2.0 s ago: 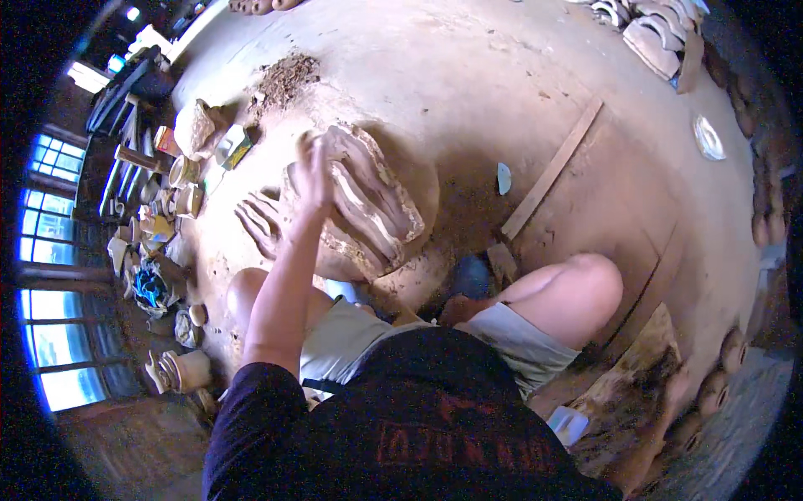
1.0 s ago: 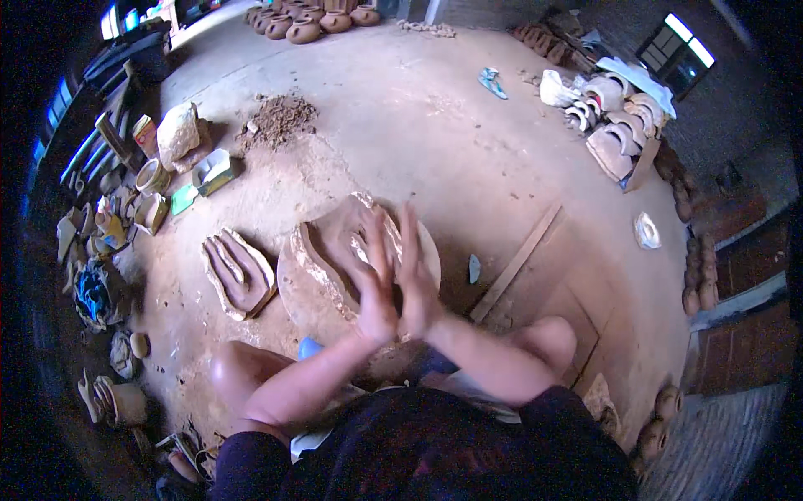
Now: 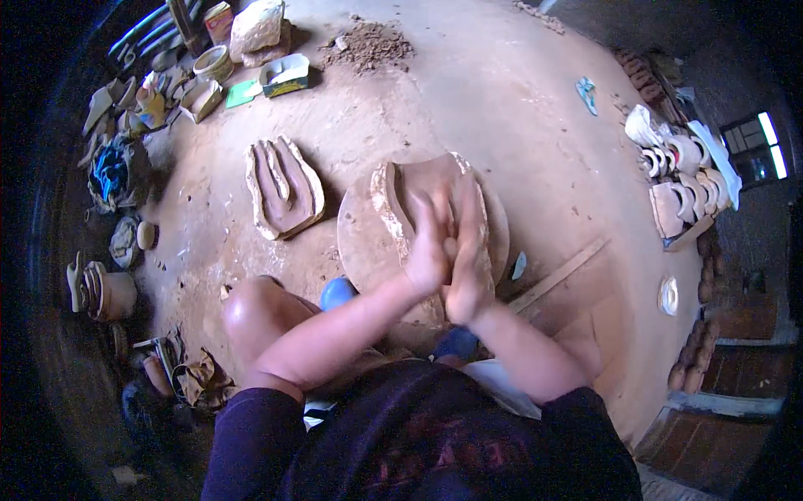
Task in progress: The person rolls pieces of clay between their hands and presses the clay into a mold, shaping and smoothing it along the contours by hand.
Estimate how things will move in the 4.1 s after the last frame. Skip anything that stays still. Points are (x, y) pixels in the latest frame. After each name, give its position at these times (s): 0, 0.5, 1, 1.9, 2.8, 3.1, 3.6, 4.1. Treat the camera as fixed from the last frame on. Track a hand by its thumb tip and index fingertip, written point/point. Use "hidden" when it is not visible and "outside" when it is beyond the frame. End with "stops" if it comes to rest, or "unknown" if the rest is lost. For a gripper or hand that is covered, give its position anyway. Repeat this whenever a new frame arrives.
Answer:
large clay-lined plaster mold: (424, 207) (424, 207) (424, 207) (436, 238) stops
small roll of clay: (450, 247) (444, 226) (437, 198) (379, 163) (377, 164) stops
left hand: (429, 202)/(451, 174) (407, 183)/(429, 164) (442, 183)/(448, 198) (389, 158)/(383, 153) (387, 160)/(380, 156) (381, 163)/(372, 158) stops
right hand: (477, 239)/(478, 183) (454, 227)/(462, 163) (456, 209)/(458, 195) (438, 189)/(441, 182) (452, 203)/(454, 209) (447, 212)/(453, 221) (456, 228)/(458, 232) (465, 247)/(470, 242)

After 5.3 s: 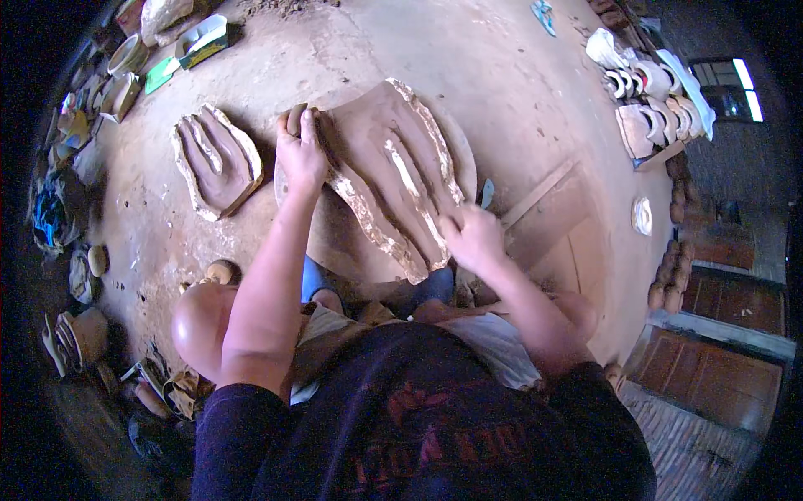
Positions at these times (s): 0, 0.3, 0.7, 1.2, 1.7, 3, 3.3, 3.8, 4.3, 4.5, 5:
large clay-lined plaster mold: (391, 178) (387, 179) (391, 177) (388, 178) (395, 180) (390, 179) (392, 177) (389, 177) (380, 164) stops
small roll of clay: (296, 119) (293, 118) (296, 115) (291, 118) (293, 117) (292, 114) (298, 115) (293, 120) (383, 147) (429, 164) (421, 171)
left hand: (310, 110)/(299, 108) (303, 112)/(299, 109) (308, 107)/(298, 106) (303, 111)/(297, 111) (305, 109)/(300, 108) (304, 107)/(297, 104) (310, 107)/(307, 104) (304, 113)/(299, 110) (419, 138)/(412, 133) (451, 172)/(446, 186) (438, 181)/(436, 196)
right hand: (448, 216)/(446, 204) (452, 226)/(440, 211) (457, 247)/(448, 232) (479, 261)/(477, 257) (472, 274)/(458, 239) (453, 238)/(451, 227) (431, 199)/(434, 198) (440, 232)/(445, 229) (451, 192)/(455, 175) (448, 187)/(461, 167) (437, 193)/(440, 184)

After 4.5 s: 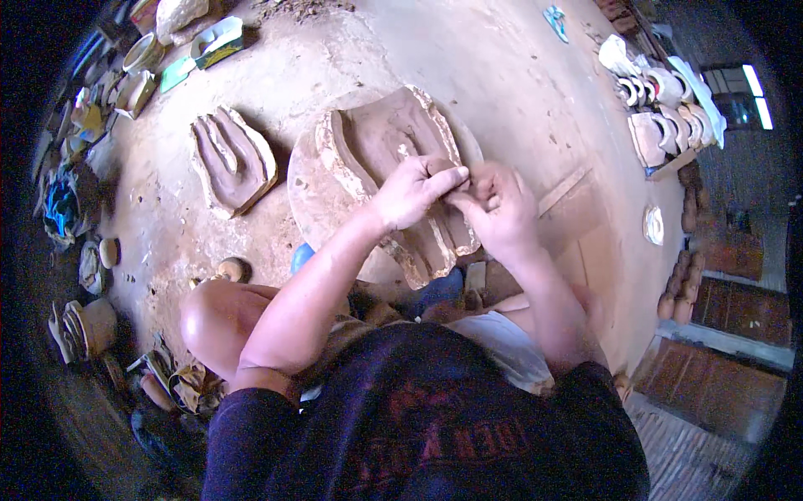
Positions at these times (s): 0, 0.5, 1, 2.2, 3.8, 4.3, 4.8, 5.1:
large clay-lined plaster mold: (395, 169) (395, 169) (406, 184) (402, 184) (444, 183) (409, 178) (401, 175) (400, 179)
small roll of clay: (442, 169) (434, 176) (327, 128) (317, 135) (571, 226) (573, 209) (606, 234) (587, 230)
left hand: (463, 178)/(458, 191) (450, 186)/(449, 201) (345, 125)/(318, 119) (331, 131)/(312, 124) (238, 247)/(207, 274) (283, 160)/(294, 175) (267, 151)/(282, 156) (280, 131)/(289, 130)
right hand: (460, 193)/(473, 173) (449, 198)/(452, 190) (439, 186)/(441, 179) (442, 236)/(450, 234) (601, 207)/(586, 197) (574, 206)/(579, 191) (619, 225)/(600, 214) (588, 232)/(584, 218)

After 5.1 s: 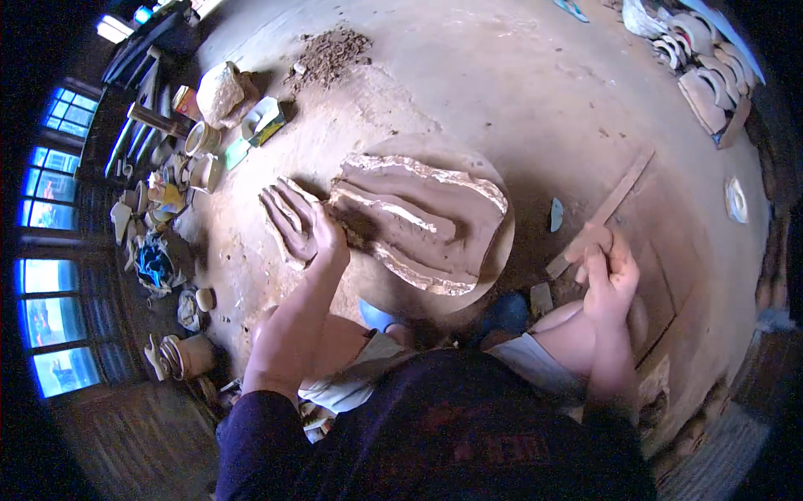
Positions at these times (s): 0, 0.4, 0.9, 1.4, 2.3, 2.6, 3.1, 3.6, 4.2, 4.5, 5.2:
small roll of clay: (592, 240) (519, 218) (427, 272) (412, 261) (335, 206) (345, 208) (347, 205) (349, 207) (350, 206) (350, 203) (336, 197)
left hand: (314, 203)/(326, 198) (348, 204)/(345, 195) (436, 279)/(439, 273) (417, 263)/(427, 260) (339, 200)/(337, 206) (350, 202)/(348, 209) (357, 201)/(351, 206) (362, 204)/(350, 208) (363, 203)/(354, 206) (363, 201)/(354, 203) (342, 190)/(342, 197)
right hand: (592, 243)/(588, 228) (517, 232)/(517, 218) (434, 287)/(424, 259) (429, 271)/(414, 251) (360, 206)/(370, 201) (360, 207)/(366, 201) (365, 210)/(374, 206) (379, 223)/(387, 221) (395, 235)/(402, 227) (366, 212)/(375, 208) (401, 237)/(414, 230)

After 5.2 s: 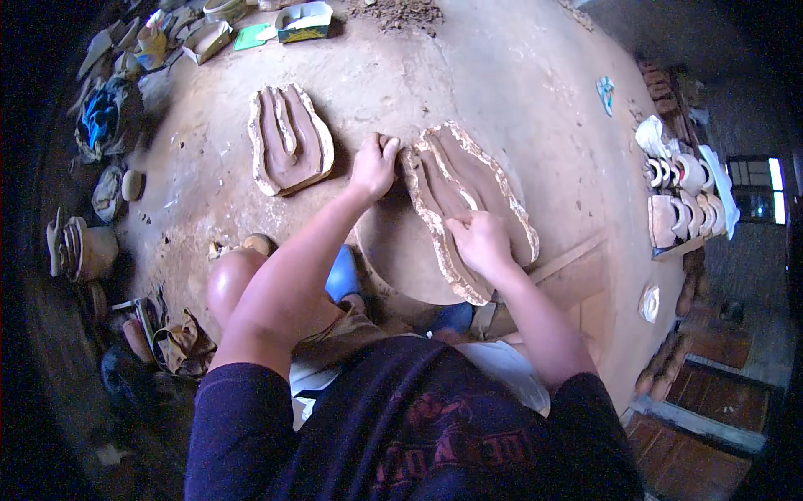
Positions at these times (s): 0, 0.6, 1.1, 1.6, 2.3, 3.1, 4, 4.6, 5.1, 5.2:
large clay-lined plaster mold: (469, 207) (473, 231) (469, 217) (472, 215) (473, 211) (474, 211) (472, 213) (467, 203) (468, 218) (469, 219)
small roll of clay: (385, 142) (451, 178) (397, 134) (404, 144) (396, 146) (394, 146) (398, 140) (459, 221) (396, 141) (400, 142)
left hand: (403, 139)/(388, 145) (464, 161)/(467, 186) (410, 135)/(395, 134) (418, 152)/(403, 144) (413, 154)/(395, 145) (411, 156)/(390, 145) (413, 147)/(396, 141) (469, 214)/(469, 217) (413, 150)/(395, 139) (419, 157)/(402, 144)
right hand: (449, 219)/(457, 218) (458, 190)/(460, 176) (447, 197)/(447, 191) (442, 201)/(451, 206) (450, 227)/(452, 222) (463, 214)/(462, 213) (464, 268)/(461, 243) (471, 228)/(475, 213) (455, 185)/(450, 178) (450, 183)/(446, 175)

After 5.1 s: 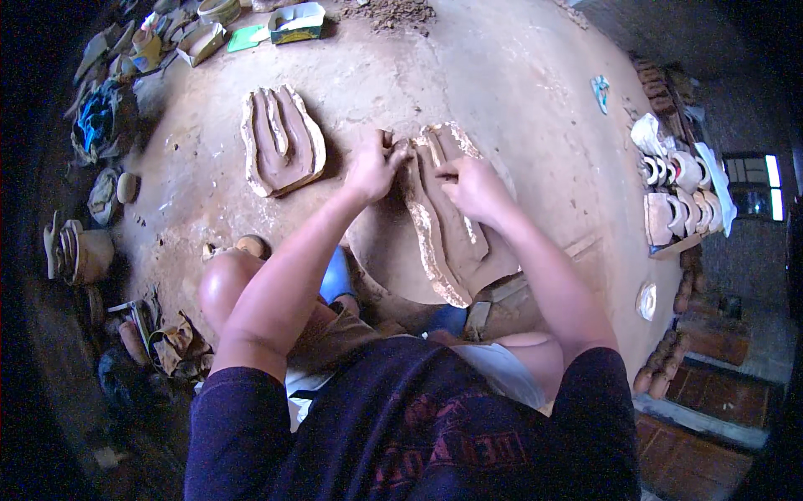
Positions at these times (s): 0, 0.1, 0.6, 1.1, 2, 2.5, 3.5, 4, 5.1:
left hand: (404, 147)/(386, 137) (409, 155)/(392, 142) (409, 154)/(392, 143) (408, 146)/(391, 140) (407, 153)/(385, 142) (408, 155)/(384, 146) (440, 232)/(427, 236) (421, 238)/(407, 238) (417, 210)/(410, 210)
right hand: (446, 182)/(441, 175) (440, 180)/(437, 172) (451, 225)/(453, 221) (423, 153)/(428, 157) (430, 206)/(447, 207) (443, 243)/(452, 240) (478, 251)/(482, 238) (448, 226)/(454, 223) (441, 271)/(441, 236)

